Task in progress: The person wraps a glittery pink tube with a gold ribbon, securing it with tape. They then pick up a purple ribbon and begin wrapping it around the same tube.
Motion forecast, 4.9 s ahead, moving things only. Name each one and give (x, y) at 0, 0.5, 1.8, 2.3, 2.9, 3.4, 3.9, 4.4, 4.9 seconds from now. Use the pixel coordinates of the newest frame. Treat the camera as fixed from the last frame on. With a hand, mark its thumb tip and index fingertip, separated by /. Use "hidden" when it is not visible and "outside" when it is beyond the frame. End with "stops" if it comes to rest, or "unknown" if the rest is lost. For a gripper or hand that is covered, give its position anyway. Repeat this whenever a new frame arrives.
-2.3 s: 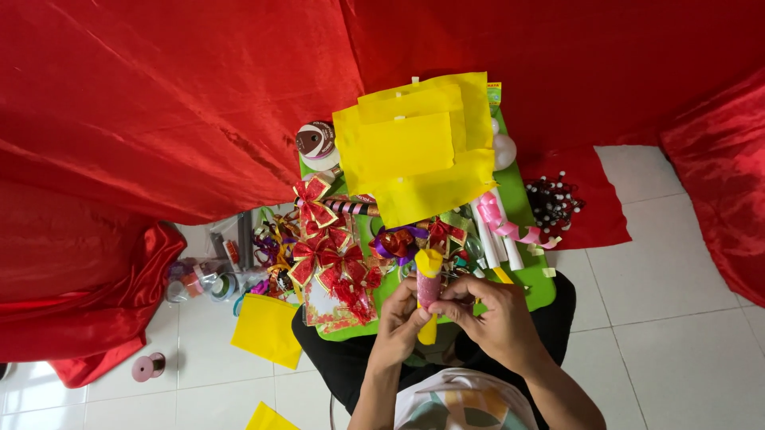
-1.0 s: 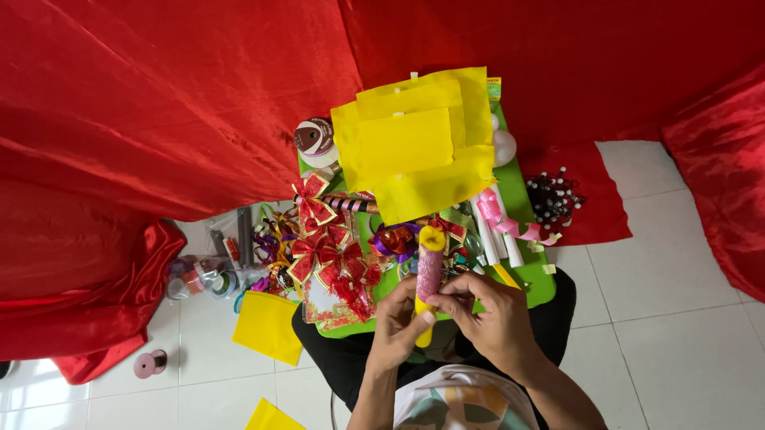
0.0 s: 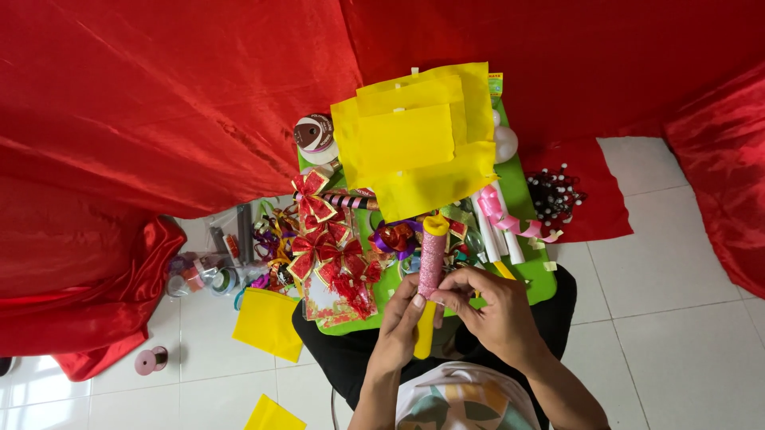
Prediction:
left hand: (421, 297)/(440, 288) (434, 320)/(420, 291) (426, 320)/(431, 293) (416, 300)/(434, 289) (436, 308)/(441, 291) (422, 316)/(431, 273) (423, 313)/(437, 284) (410, 294)/(435, 289) (422, 314)/(423, 262)
right hand: (434, 298)/(442, 291) (434, 309)/(447, 296) (434, 315)/(453, 290) (426, 308)/(443, 293) (435, 307)/(450, 299) stops

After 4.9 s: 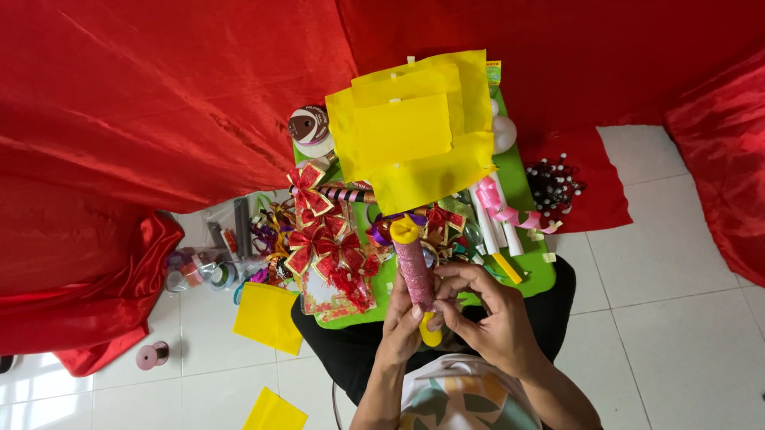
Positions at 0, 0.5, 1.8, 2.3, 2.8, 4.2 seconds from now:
yellow tube wrapped in pink glitter ribbon: (418, 282) (422, 282) (390, 266) (346, 263) stops
yellow utility knife: (508, 268) (508, 268) (508, 268) (494, 252) hidden (500, 266)
left hand: (420, 308)/(421, 255) (422, 302)/(429, 286) (391, 279)/(401, 268) (349, 272)/(360, 260) stops
right hand: (435, 303)/(437, 275) (437, 299)/(439, 269) (446, 282)/(445, 252) (477, 241)/(474, 236) (461, 222)/(465, 215) (484, 203)/(480, 199)

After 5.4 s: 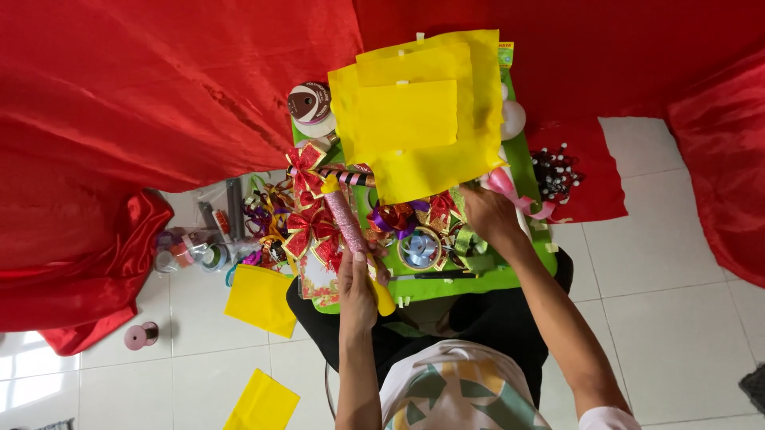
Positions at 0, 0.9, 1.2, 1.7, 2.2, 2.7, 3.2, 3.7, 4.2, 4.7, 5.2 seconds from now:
yellow fabric sheet: (435, 166) (447, 151) (419, 157) (432, 169) stops
sheer green ribbon: (466, 227) (467, 228) (462, 210) (460, 194) (480, 145) (468, 176) (461, 165) stops
red bow with gold trim: (445, 208) (445, 208) (445, 208) (445, 208) (445, 208) (445, 208) (439, 220) (426, 187) (428, 195) stops
short pinkish-gold ribbon strip: hidden hidden hidden hidden hidden hidden hidden hidden hidden (421, 209) (444, 180)
right hand: (472, 205)/(458, 199) (444, 169)/(451, 169) (452, 150)/(448, 146) (464, 137)/(458, 136) (503, 131)/(498, 130) (488, 189)/(490, 180) (439, 211)/(441, 210) (446, 182)/(457, 159) (430, 212)/(415, 210) (428, 195)/(421, 191) (455, 178)/(444, 163)

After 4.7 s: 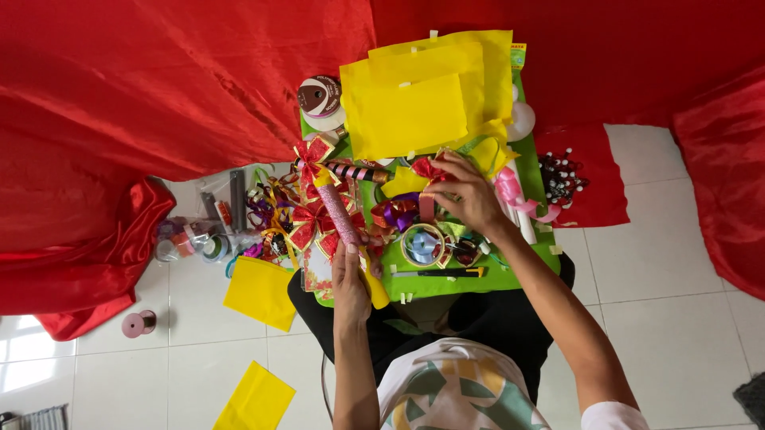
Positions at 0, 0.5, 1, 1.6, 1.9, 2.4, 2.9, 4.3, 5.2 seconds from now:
yellow tube wrapped in pink glitter ribbon: (350, 240) (353, 241) (357, 242) (383, 255) (389, 254) (400, 250) (385, 251) (382, 259) (381, 258)
short pinkish-gold ribbon strip: (427, 205) (453, 176) (458, 178) (413, 229) (411, 246) (421, 240) (430, 238) (427, 278) (426, 275)
left hand: (350, 245)/(364, 237) (351, 245)/(364, 237) (356, 247)/(369, 238) (381, 269)/(403, 254) (385, 267)/(407, 248) (401, 263)/(414, 249) (391, 262)/(400, 247) (395, 274)/(393, 262) (400, 274)/(396, 261)
right hand: (434, 192)/(428, 188) (464, 174)/(454, 159) (477, 187)/(467, 179) (448, 258)/(427, 244) (434, 265)/(413, 252) (416, 249)/(410, 232) (439, 232)/(439, 219) (430, 273)/(422, 262) (428, 272)/(424, 262)

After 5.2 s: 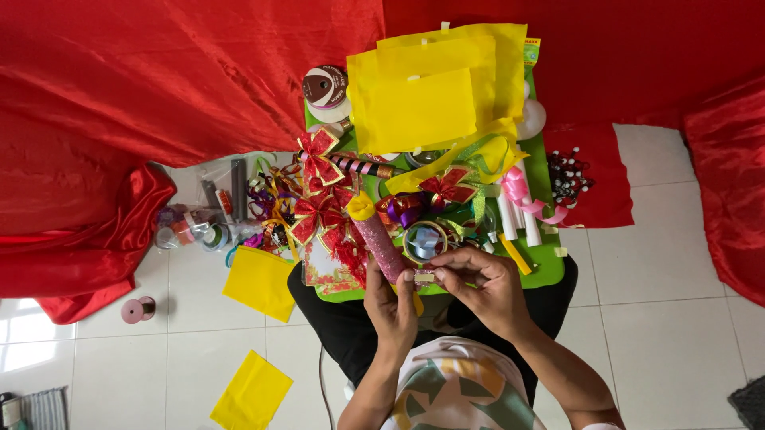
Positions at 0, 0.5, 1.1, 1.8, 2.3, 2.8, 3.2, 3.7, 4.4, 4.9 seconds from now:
yellow tube wrapped in pink glitter ribbon: (387, 257) (391, 260) (390, 258) (399, 256) (403, 262) (400, 267) (404, 273) (407, 275) (406, 258) (413, 257)
short pinkish-gold ribbon strip: (433, 276) (431, 276) (434, 278) (429, 278) (429, 283) (427, 291) (424, 295) (425, 293) (422, 286) (421, 283)
left hand: (405, 273)/(402, 260) (411, 273)/(407, 260) (409, 271)/(403, 263) (417, 275)/(416, 257) (411, 280)/(414, 246) (405, 287)/(412, 265) (404, 289)/(418, 274) (404, 290)/(417, 268) (411, 282)/(410, 269) (413, 281)/(410, 257)
right hand: (435, 272)/(431, 262) (438, 273)/(431, 263) (437, 278)/(428, 268) (430, 280)/(429, 267) (429, 287)/(428, 272) (436, 294)/(438, 287) (439, 295)/(430, 290) (436, 292)/(433, 285) (432, 288)/(433, 273) (429, 286)/(433, 273)

